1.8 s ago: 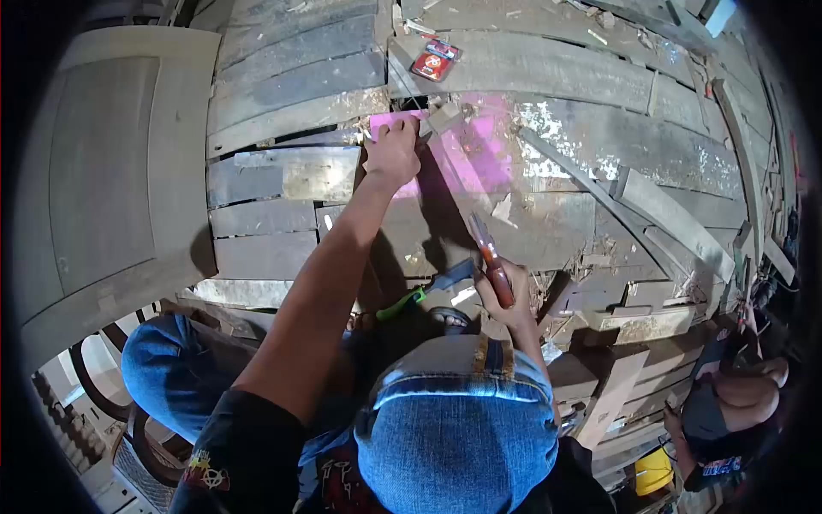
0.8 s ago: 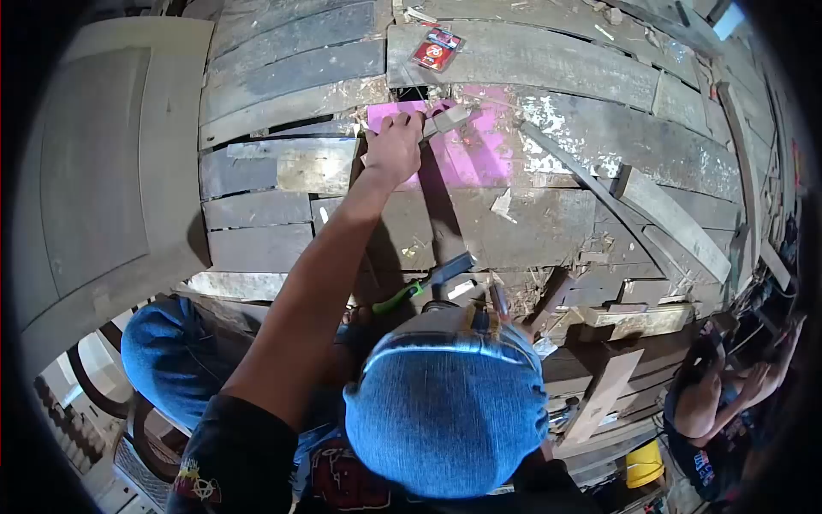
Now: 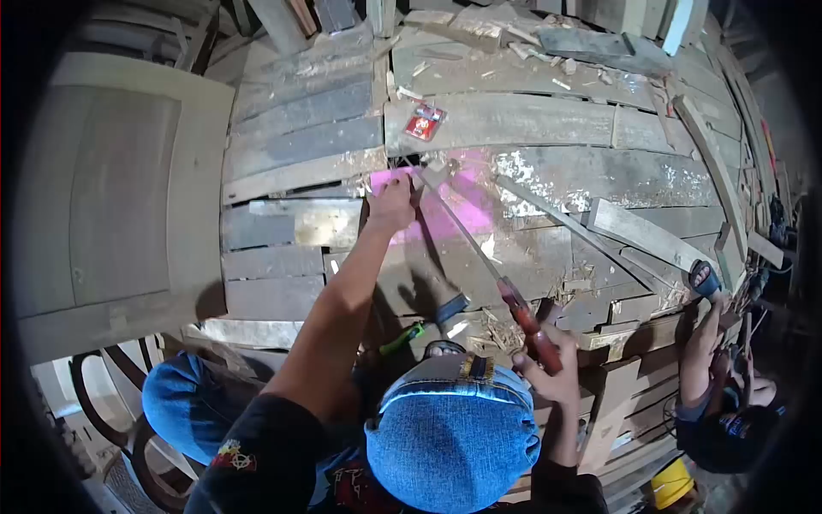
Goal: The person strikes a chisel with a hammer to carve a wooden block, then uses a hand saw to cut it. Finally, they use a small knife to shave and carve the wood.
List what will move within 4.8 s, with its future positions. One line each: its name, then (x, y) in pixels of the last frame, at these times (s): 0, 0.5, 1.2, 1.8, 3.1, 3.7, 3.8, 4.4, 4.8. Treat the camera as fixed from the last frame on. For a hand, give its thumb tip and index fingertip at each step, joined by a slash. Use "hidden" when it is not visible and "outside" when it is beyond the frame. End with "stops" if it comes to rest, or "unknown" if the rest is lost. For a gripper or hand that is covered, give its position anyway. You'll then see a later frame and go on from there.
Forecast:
hand saw with red handle: (488, 263) (495, 299) (494, 277) (493, 288) (548, 196) (547, 167) (552, 170) (544, 173) (544, 173)
small wooden block: (417, 188) (402, 197) (383, 247) (376, 259) (391, 259) (377, 241) (380, 241) (383, 237) (363, 256)
left hand: (406, 205)/(400, 182) (397, 225)/(382, 202) (391, 255)/(386, 234) (378, 263)/(395, 261) (394, 287)/(392, 260) (365, 247)/(357, 227) (371, 245)/(363, 227) (379, 242)/(357, 219) (363, 258)/(343, 223)
right hand: (516, 357)/(531, 354) (528, 391)/(543, 387) (579, 356)/(578, 363) (565, 368)/(578, 361) (614, 305)/(596, 304) (595, 226)/(582, 225) (598, 228)/(594, 225) (397, 348)/(390, 338) (404, 334)/(397, 326)

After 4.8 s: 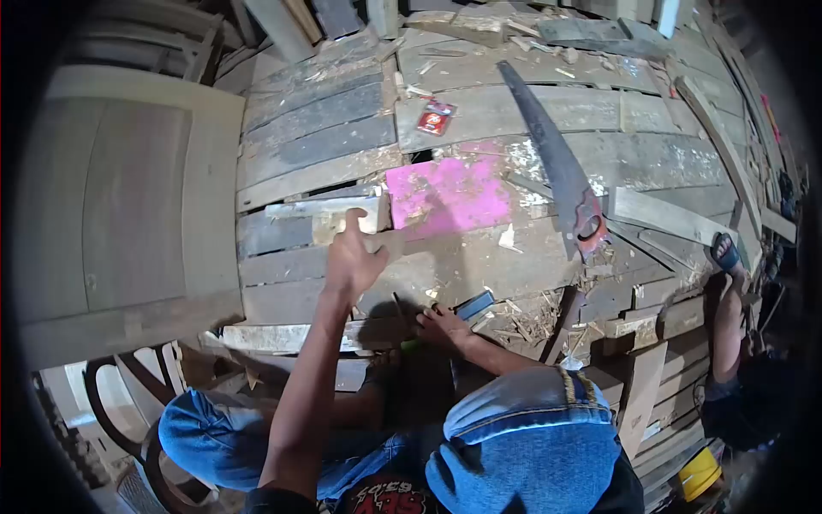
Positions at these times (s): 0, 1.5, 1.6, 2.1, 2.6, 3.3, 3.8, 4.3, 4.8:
green-handled chisel: (450, 320) (429, 220) (423, 222) (435, 202) (428, 194) (440, 189) (423, 209) (418, 215) (413, 220)
left hand: (383, 248)/(361, 215) (395, 244)/(388, 242) (395, 246)/(385, 245) (394, 248)/(381, 250) (396, 246)/(378, 250) (395, 249)/(378, 251) stops
right hand: (427, 332)/(419, 324) (398, 211)/(415, 225) (395, 210)/(416, 225) (405, 192)/(429, 209) (394, 189)/(420, 199) (409, 189)/(438, 198) (397, 212)/(417, 219) (395, 211)/(415, 219) (388, 220)/(404, 228)

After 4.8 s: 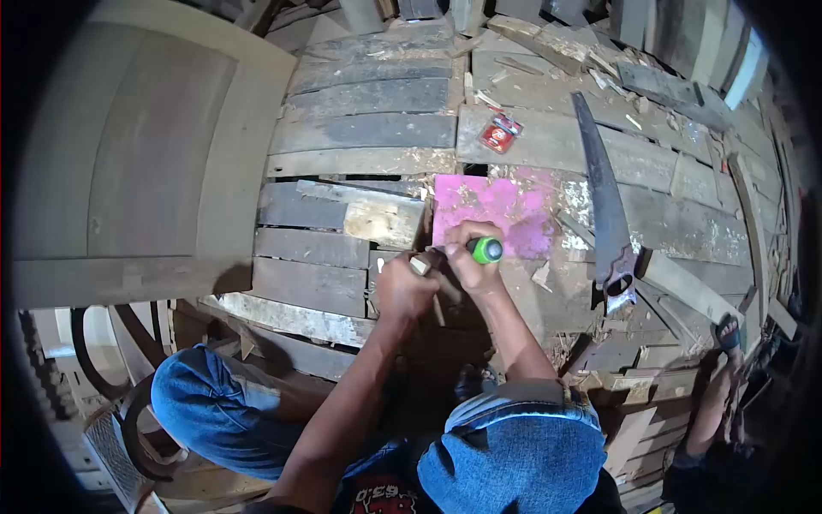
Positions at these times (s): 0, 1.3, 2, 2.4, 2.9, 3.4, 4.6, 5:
green-handled chisel: (471, 249) (508, 254) (485, 256) (480, 252) (491, 262) (517, 255) (471, 248) (472, 246)
left hand: (440, 272)/(424, 267) (435, 265)/(418, 264) (441, 258)/(424, 262) (435, 265)/(422, 267) (438, 247)/(422, 250) (434, 269)/(418, 269) stops
right hand: (445, 244)/(460, 255) (479, 248)/(498, 260) (458, 244)/(475, 258) (453, 245)/(469, 258) (460, 250)/(479, 263) (490, 246)/(512, 261) (445, 244)/(460, 251) (448, 239)/(463, 249)

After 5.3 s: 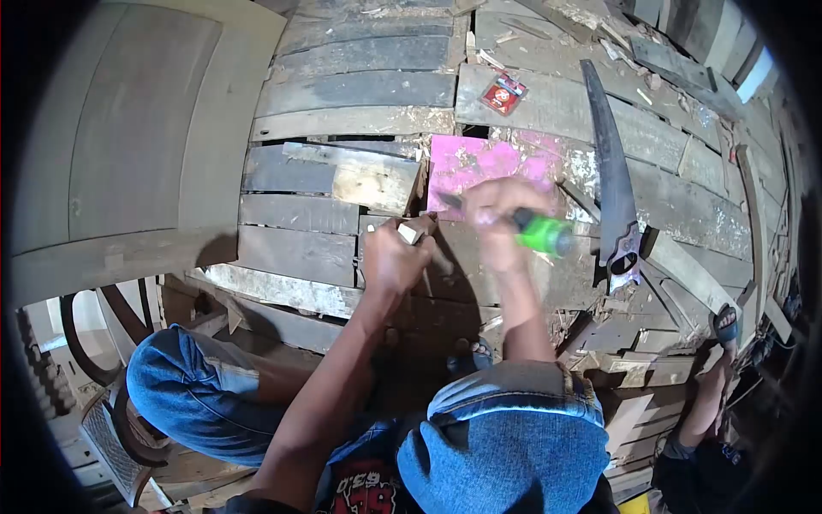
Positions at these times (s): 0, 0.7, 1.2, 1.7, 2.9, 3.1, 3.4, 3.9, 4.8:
small wooden block: (414, 231) (424, 245) (425, 252) stops
green-handled chisel: (514, 222) (500, 219) (484, 235) (489, 245) (571, 266) (486, 254) (567, 252) (518, 254) (481, 237)
left hand: (430, 238)/(410, 231) (427, 256)/(429, 235) (422, 270)/(410, 238) stops
right hand: (473, 204)/(494, 223) (473, 208)/(492, 224) (461, 229)/(485, 244) (458, 234)/(475, 249) (533, 238)/(555, 262) (457, 241)/(475, 257) (533, 227)/(552, 249) (492, 241)/(517, 257) (452, 234)/(475, 241)

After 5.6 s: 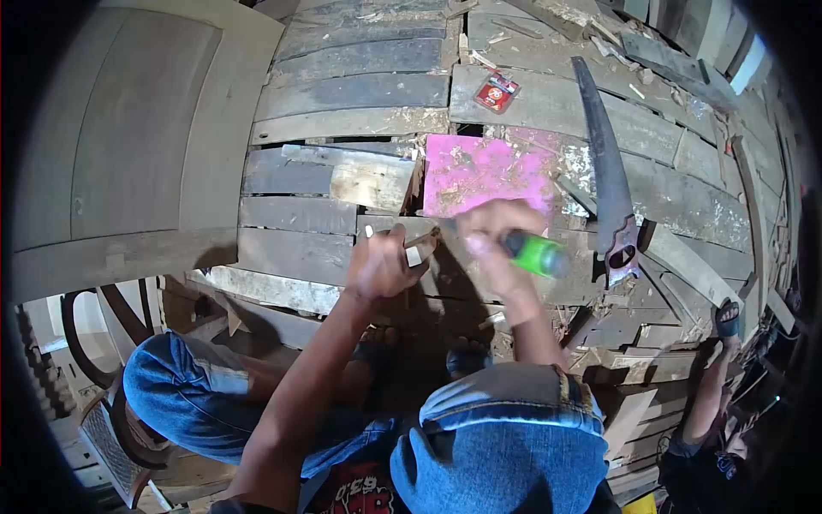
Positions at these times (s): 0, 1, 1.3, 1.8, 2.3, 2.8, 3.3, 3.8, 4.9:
green-handled chisel: (507, 244) (462, 237) (555, 214) (549, 204) (531, 222) (543, 203) (501, 215) (494, 214) (503, 231)
right hand: (460, 233)/(491, 247) (435, 230)/(455, 240) (520, 205)/(549, 221) (508, 190)/(537, 213) (492, 209)/(522, 229) (513, 185)/(539, 207) (478, 203)/(499, 219) (456, 202)/(481, 219) (464, 214)/(491, 232)

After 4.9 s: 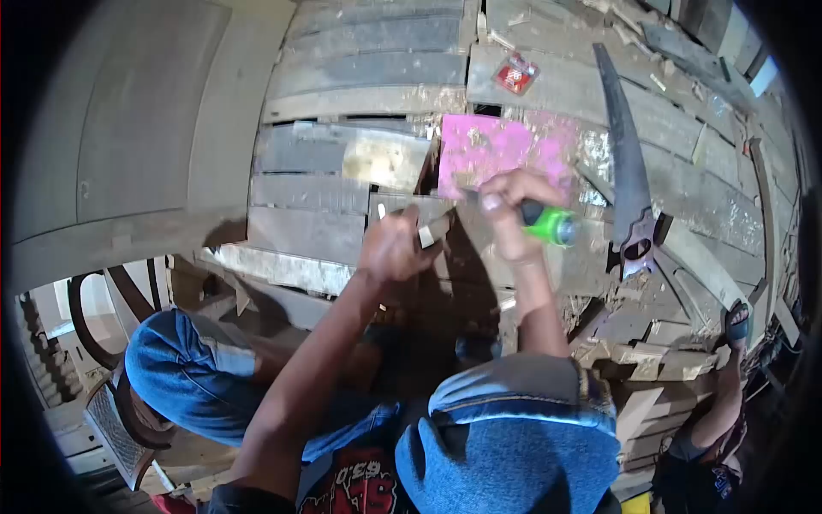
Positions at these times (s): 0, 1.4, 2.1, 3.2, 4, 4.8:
green-handled chisel: (523, 215) (516, 205) (507, 211) (466, 218) (590, 231) (469, 222)
right hand: (483, 195)/(510, 216) (477, 187)/(507, 210) (464, 195)/(493, 215) (444, 212)/(463, 222) (558, 207)/(578, 228) (436, 210)/(457, 220)

